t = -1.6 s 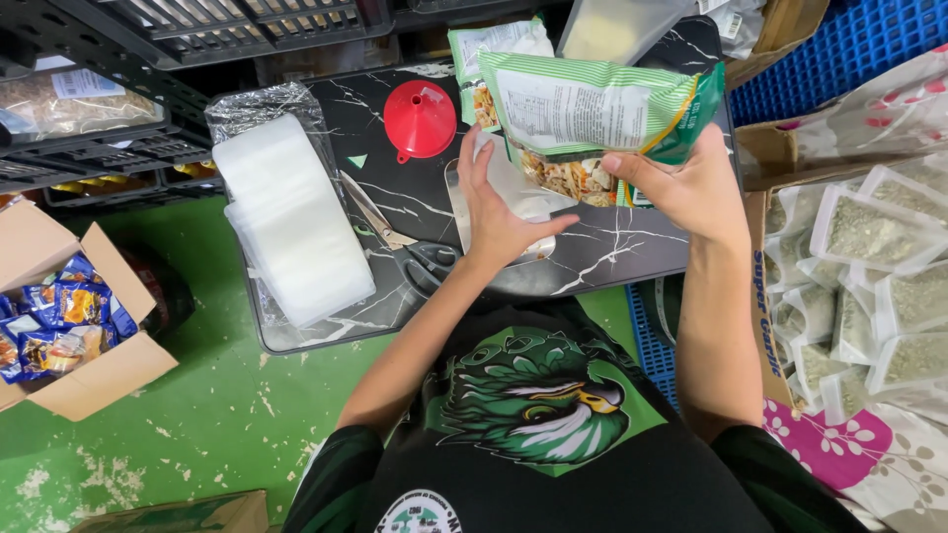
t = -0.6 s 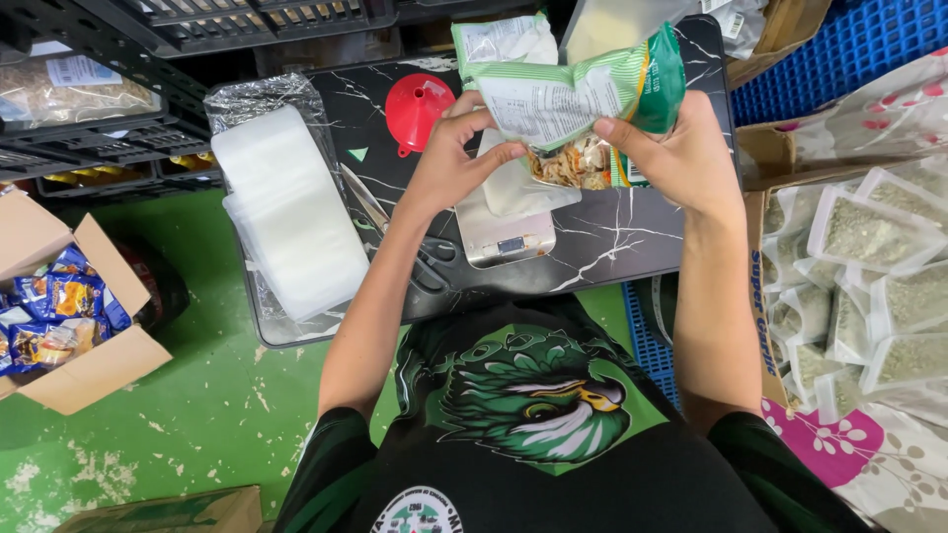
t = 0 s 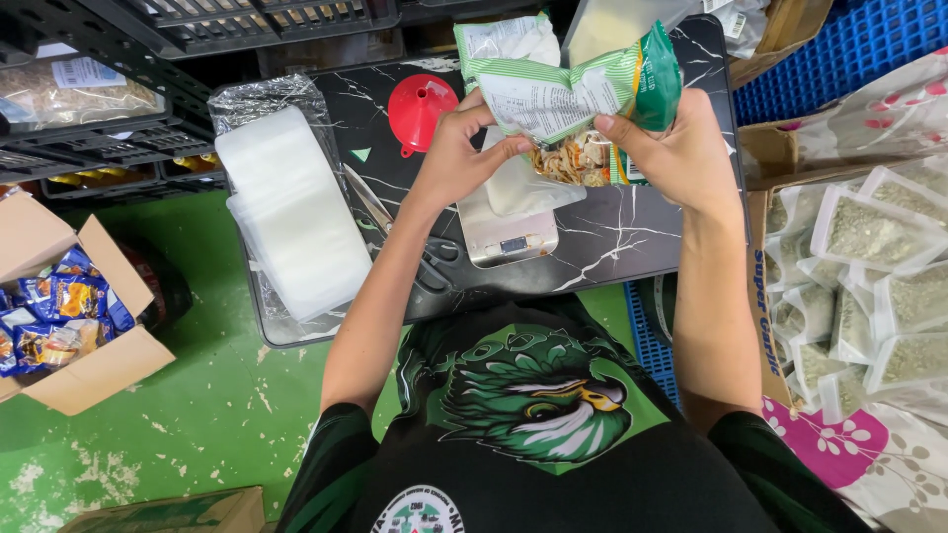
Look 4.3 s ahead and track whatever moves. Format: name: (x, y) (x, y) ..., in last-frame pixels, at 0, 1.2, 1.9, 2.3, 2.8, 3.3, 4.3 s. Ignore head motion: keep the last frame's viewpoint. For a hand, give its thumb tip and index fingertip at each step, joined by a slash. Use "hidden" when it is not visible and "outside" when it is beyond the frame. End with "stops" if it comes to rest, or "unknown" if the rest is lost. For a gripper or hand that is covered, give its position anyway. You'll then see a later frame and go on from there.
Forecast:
green sour cream and onion seasoning bag: (581, 104) (612, 108) (655, 116) (652, 108) (653, 98) (596, 86) (225, 225)
small clear zip pouch: (529, 185) (539, 174) (540, 170) (540, 170) (540, 170) (493, 176) (273, 327)
left hand: (532, 141)/(535, 121) (579, 199)/(506, 125) (547, 188)/(476, 127) (461, 162)/(470, 174) (590, 198)/(520, 126) (523, 194)/(459, 147) (295, 285)/(233, 298)
right hand: (598, 116)/(614, 127) (636, 124)/(606, 137) (676, 146)/(637, 133) (683, 142)/(639, 132) (676, 127)/(639, 119) (629, 112)/(588, 113) (274, 218)/(248, 239)

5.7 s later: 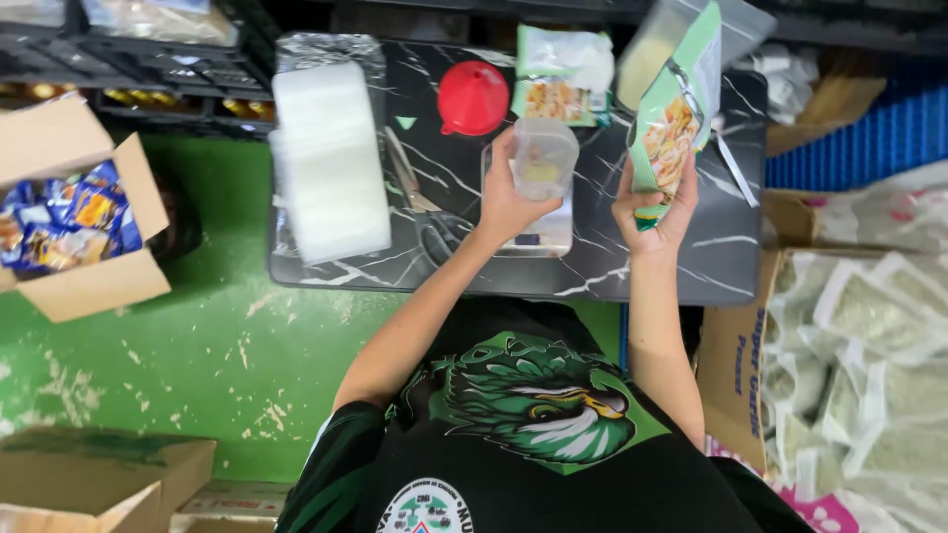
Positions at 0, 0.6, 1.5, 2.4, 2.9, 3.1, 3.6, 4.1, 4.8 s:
green sour cream and onion seasoning bag: (674, 118) (681, 119) (690, 108) (681, 105) (671, 115) (675, 115) (673, 114) (676, 116) (684, 118)
small clear zip pouch: (542, 160) (561, 171) stops
left hand: (562, 197)/(519, 124) (521, 109)/(526, 85) (583, 126)/(576, 124) (577, 126)/(568, 123) (572, 130)/(568, 123) (575, 132)/(569, 127) (578, 133)/(571, 131) (574, 132)/(568, 128) (578, 131)/(575, 126)
right hand: (689, 152)/(656, 139) (704, 154)/(669, 148) (680, 146)/(721, 109) (671, 143)/(706, 96) (665, 153)/(695, 107) (667, 152)/(698, 111) (666, 151)/(703, 96) (668, 155)/(701, 109) (674, 155)/(716, 103)

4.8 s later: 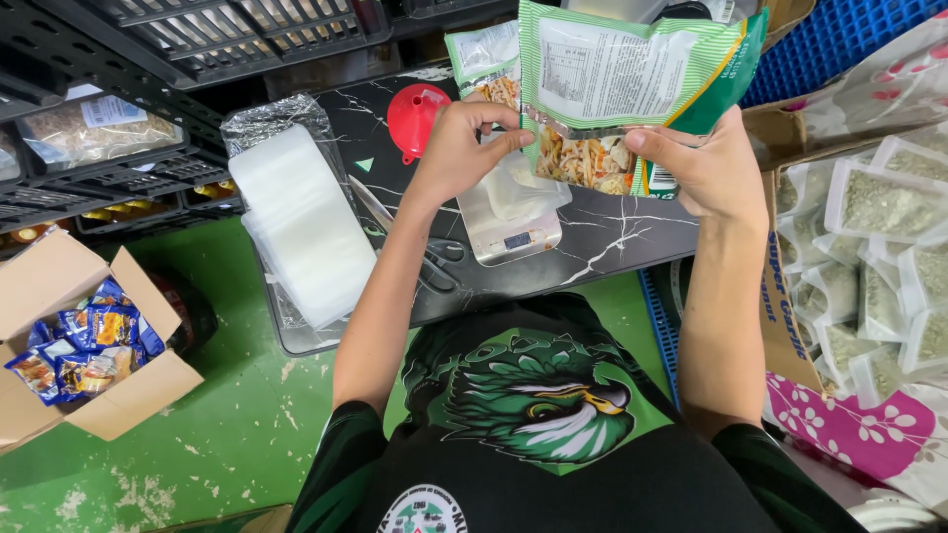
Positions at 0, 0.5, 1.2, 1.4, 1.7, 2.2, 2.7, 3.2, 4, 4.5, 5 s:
right hand: (630, 139)/(657, 74) (628, 137)/(651, 75) (632, 140)/(660, 68) (630, 140)/(658, 72) (631, 136)/(653, 67) (631, 130)/(651, 66) (633, 129)/(648, 63) (632, 124)/(653, 59) stops

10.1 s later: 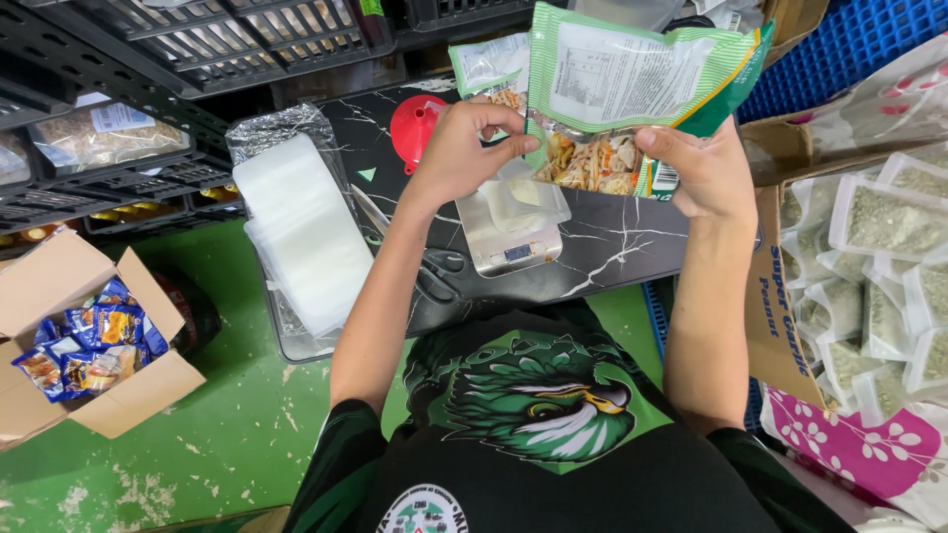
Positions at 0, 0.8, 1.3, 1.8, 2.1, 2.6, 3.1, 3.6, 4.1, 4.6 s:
green sour cream and onion seasoning bag: (634, 101) (606, 106) (607, 119) (465, 74) (318, 116) (314, 89) stops
crumpled white tissue: hidden (530, 68) (530, 68) (530, 68) (530, 68) (530, 68) (530, 68) (574, 113) (569, 182) (557, 228)
left hand: (537, 142)/(525, 144) (572, 102)/(550, 123) (604, 76)/(597, 103) (416, 57)/(415, 53) (308, 88)/(327, 107) (324, 63)/(335, 81) (306, 121)/(340, 141) (488, 165)/(490, 155) (548, 175)/(545, 172) (531, 152)/(527, 150)
right hand: (639, 138)/(662, 77) (628, 137)/(601, 127) (633, 140)/(574, 139) (624, 148)/(594, 140) (577, 195)/(574, 173) (530, 234)/(542, 174) (541, 99)/(544, 70) (580, 116)/(586, 113) (546, 200)/(563, 176) (544, 228)/(550, 220)

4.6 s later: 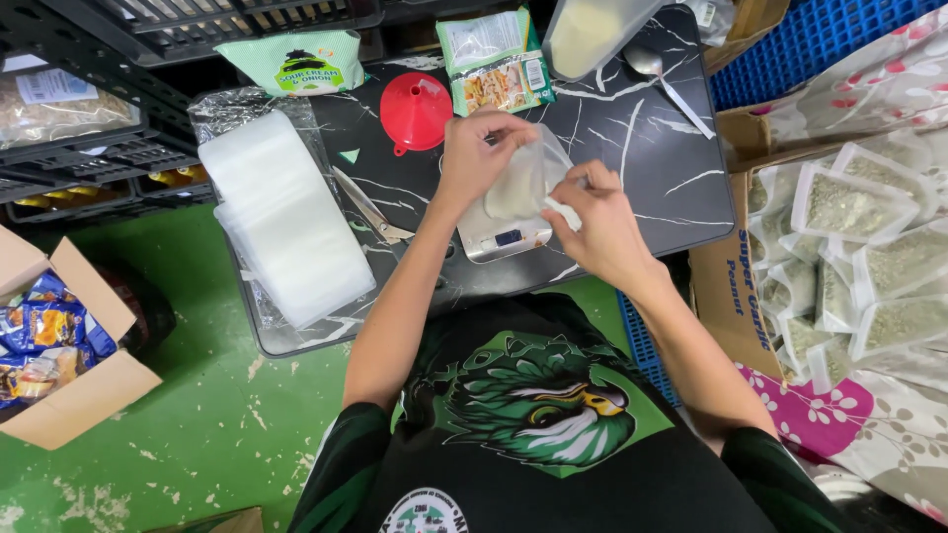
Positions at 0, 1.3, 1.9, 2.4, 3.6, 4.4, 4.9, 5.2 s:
crumpled white tissue: (564, 212) (566, 164) (560, 161) (576, 197) (668, 155) (606, 180) (599, 155) (591, 150)
left hand: (539, 134)/(535, 132) (532, 169)/(534, 158) (535, 151)/(536, 151) (515, 117)/(512, 113) (500, 148)/(500, 134) (516, 154)/(512, 150) (514, 145)/(499, 153) (538, 159)/(531, 158)
right hand: (550, 212)/(557, 203) (544, 164)/(556, 160) (538, 166)/(557, 150) (552, 195)/(562, 180) (649, 137)/(670, 130) (563, 186)/(569, 178) (568, 163)/(567, 169) (554, 165)/(557, 165)

